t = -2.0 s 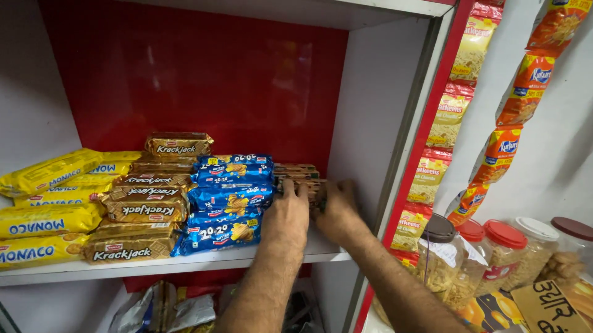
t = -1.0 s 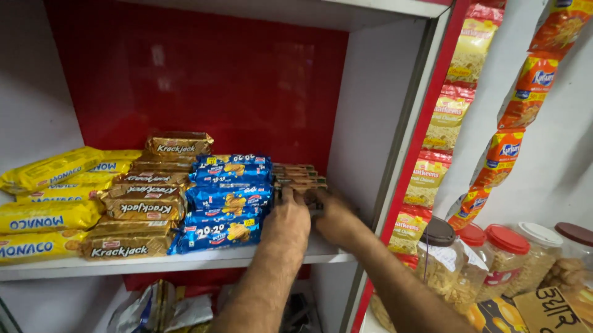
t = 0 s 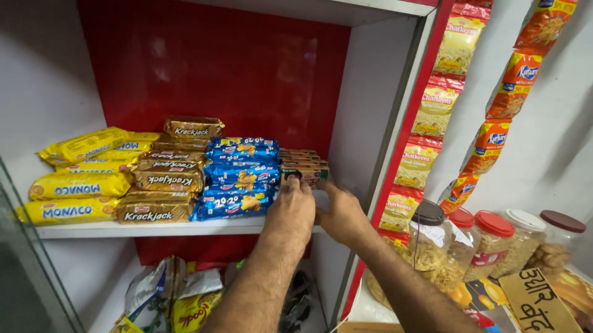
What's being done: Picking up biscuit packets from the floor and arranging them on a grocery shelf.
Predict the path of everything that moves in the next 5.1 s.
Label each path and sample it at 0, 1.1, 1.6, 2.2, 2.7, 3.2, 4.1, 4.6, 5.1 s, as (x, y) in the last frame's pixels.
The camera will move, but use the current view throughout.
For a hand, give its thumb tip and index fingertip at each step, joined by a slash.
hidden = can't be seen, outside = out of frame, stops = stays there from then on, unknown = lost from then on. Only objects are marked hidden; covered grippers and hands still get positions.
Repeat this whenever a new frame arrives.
left hand: (298, 210)/(298, 182) (265, 234)/(273, 199) (221, 270)/(233, 233) outside outside outside unknown
right hand: (313, 210)/(320, 184) (285, 239)/(300, 201) (238, 280)/(264, 229) outside outside outside unknown

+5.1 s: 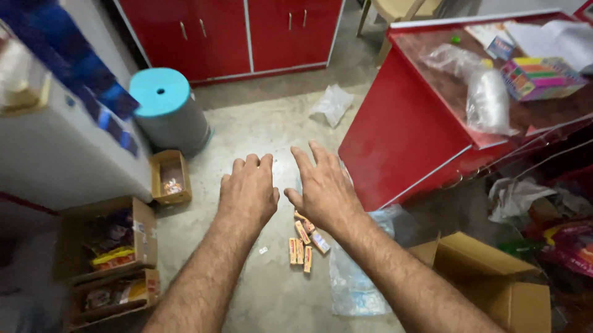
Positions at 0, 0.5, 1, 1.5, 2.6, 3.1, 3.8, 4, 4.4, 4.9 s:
stack of Parle-G biscuit packets: (296, 251) (296, 251) (296, 251) (296, 251) (283, 261) (281, 261) (280, 255) stops
left hand: (273, 194)/(267, 162) (298, 220)/(297, 200) (292, 229)/(292, 214) (290, 234)/(290, 221) (283, 246)/(285, 232) (282, 243)/(280, 235) (277, 245)/(278, 237) (280, 244)/(280, 236) (278, 250)/(280, 238) (283, 253)/(282, 236)
right hand: (290, 195)/(297, 148) (304, 217)/(307, 192) (299, 225)/(298, 210) (295, 237)/(294, 218) (287, 249)/(291, 229) (281, 253)/(286, 228) (284, 247)/(278, 230) (287, 245)/(285, 229) (287, 253)/(286, 240) (288, 248)/(288, 232)

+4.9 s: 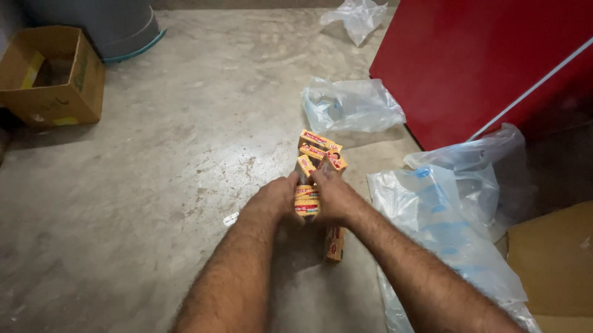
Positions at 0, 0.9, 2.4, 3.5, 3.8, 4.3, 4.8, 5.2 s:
stack of Parle-G biscuit packets: (307, 201) (310, 177) (311, 177) (310, 170) (308, 168) (298, 158) (288, 152) (282, 139)
left hand: (298, 226)/(296, 188) (311, 207)/(300, 164) (301, 166)/(296, 156) (289, 150)/(284, 150) (286, 144)/(276, 153) (277, 141)/(267, 151) (260, 140)/(265, 144) (261, 135)/(253, 133)
right hand: (310, 216)/(311, 181) (315, 172)/(345, 163) (325, 164)/(317, 172) (328, 159)/(326, 159) (322, 155)/(317, 163) (313, 150)/(319, 145) (307, 148)/(310, 141) (289, 139)/(299, 127)

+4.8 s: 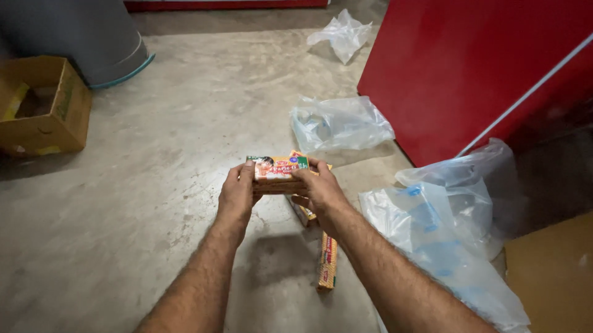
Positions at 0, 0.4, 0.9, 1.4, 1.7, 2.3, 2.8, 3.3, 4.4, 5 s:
stack of Parle-G biscuit packets: (277, 174) (271, 159) (270, 144) (236, 58) outside hidden hidden hidden hidden hidden
left hand: (247, 163)/(254, 166) (249, 156)/(242, 152) (246, 144)/(239, 140) (195, 45)/(185, 50) unknown
right hand: (295, 171)/(299, 162) (277, 160)/(289, 147) (273, 152)/(289, 133) (239, 67)/(276, 45) unknown

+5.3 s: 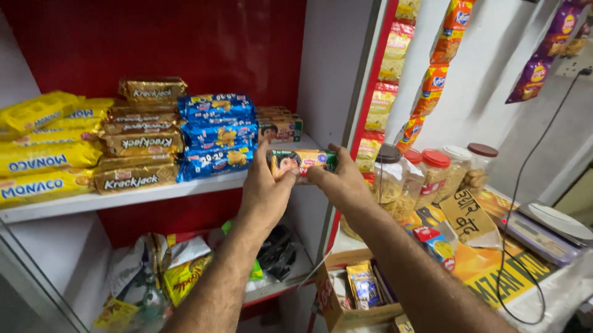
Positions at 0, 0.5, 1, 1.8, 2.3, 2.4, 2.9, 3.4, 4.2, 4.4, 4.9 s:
stack of Parle-G biscuit packets: (302, 164) (293, 151) (296, 146) (295, 157) (293, 155) (294, 155) (289, 155) (285, 149) (286, 146) stops
blue 20-20 biscuit packet: (217, 162) (217, 162) (217, 162) (217, 162) (217, 162) (217, 162) (217, 162) (210, 173) (208, 179) stops
left hand: (294, 169)/(265, 137) (284, 156)/(254, 130) (289, 149)/(259, 126) (285, 162)/(267, 133) (279, 162)/(266, 132) (276, 159)/(266, 133) (273, 155)/(270, 140) (265, 157)/(264, 131) (269, 159)/(270, 148) (266, 162)/(272, 147) (272, 163)/(274, 152)
right hand: (312, 170)/(331, 147) (300, 159)/(313, 144) (306, 151)/(323, 130) (310, 162)/(314, 133) (310, 159)/(306, 137) (307, 158)/(307, 137) (303, 158)/(301, 137) (304, 152)/(312, 141) (304, 165)/(303, 147) (304, 165)/(302, 146) (296, 169)/(294, 150)

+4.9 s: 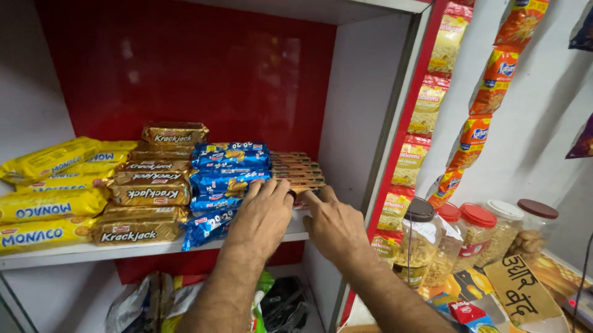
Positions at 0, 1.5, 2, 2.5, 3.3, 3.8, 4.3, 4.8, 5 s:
stack of Parle-G biscuit packets: (301, 191) (269, 192) (269, 192) (269, 192) (269, 192) (269, 192) (269, 192) hidden hidden
blue 20-20 biscuit packet: (211, 227) (231, 214) (189, 202) (189, 202) (189, 202) (189, 202) (189, 202) hidden hidden
left hand: (281, 211)/(285, 198) (199, 234)/(215, 202) (198, 237)/(210, 205) (191, 292)/(201, 255) outside outside unknown
right hand: (307, 220)/(306, 197) (224, 244)/(223, 207) (225, 255)/(239, 202) (225, 315)/(243, 245) outside unknown

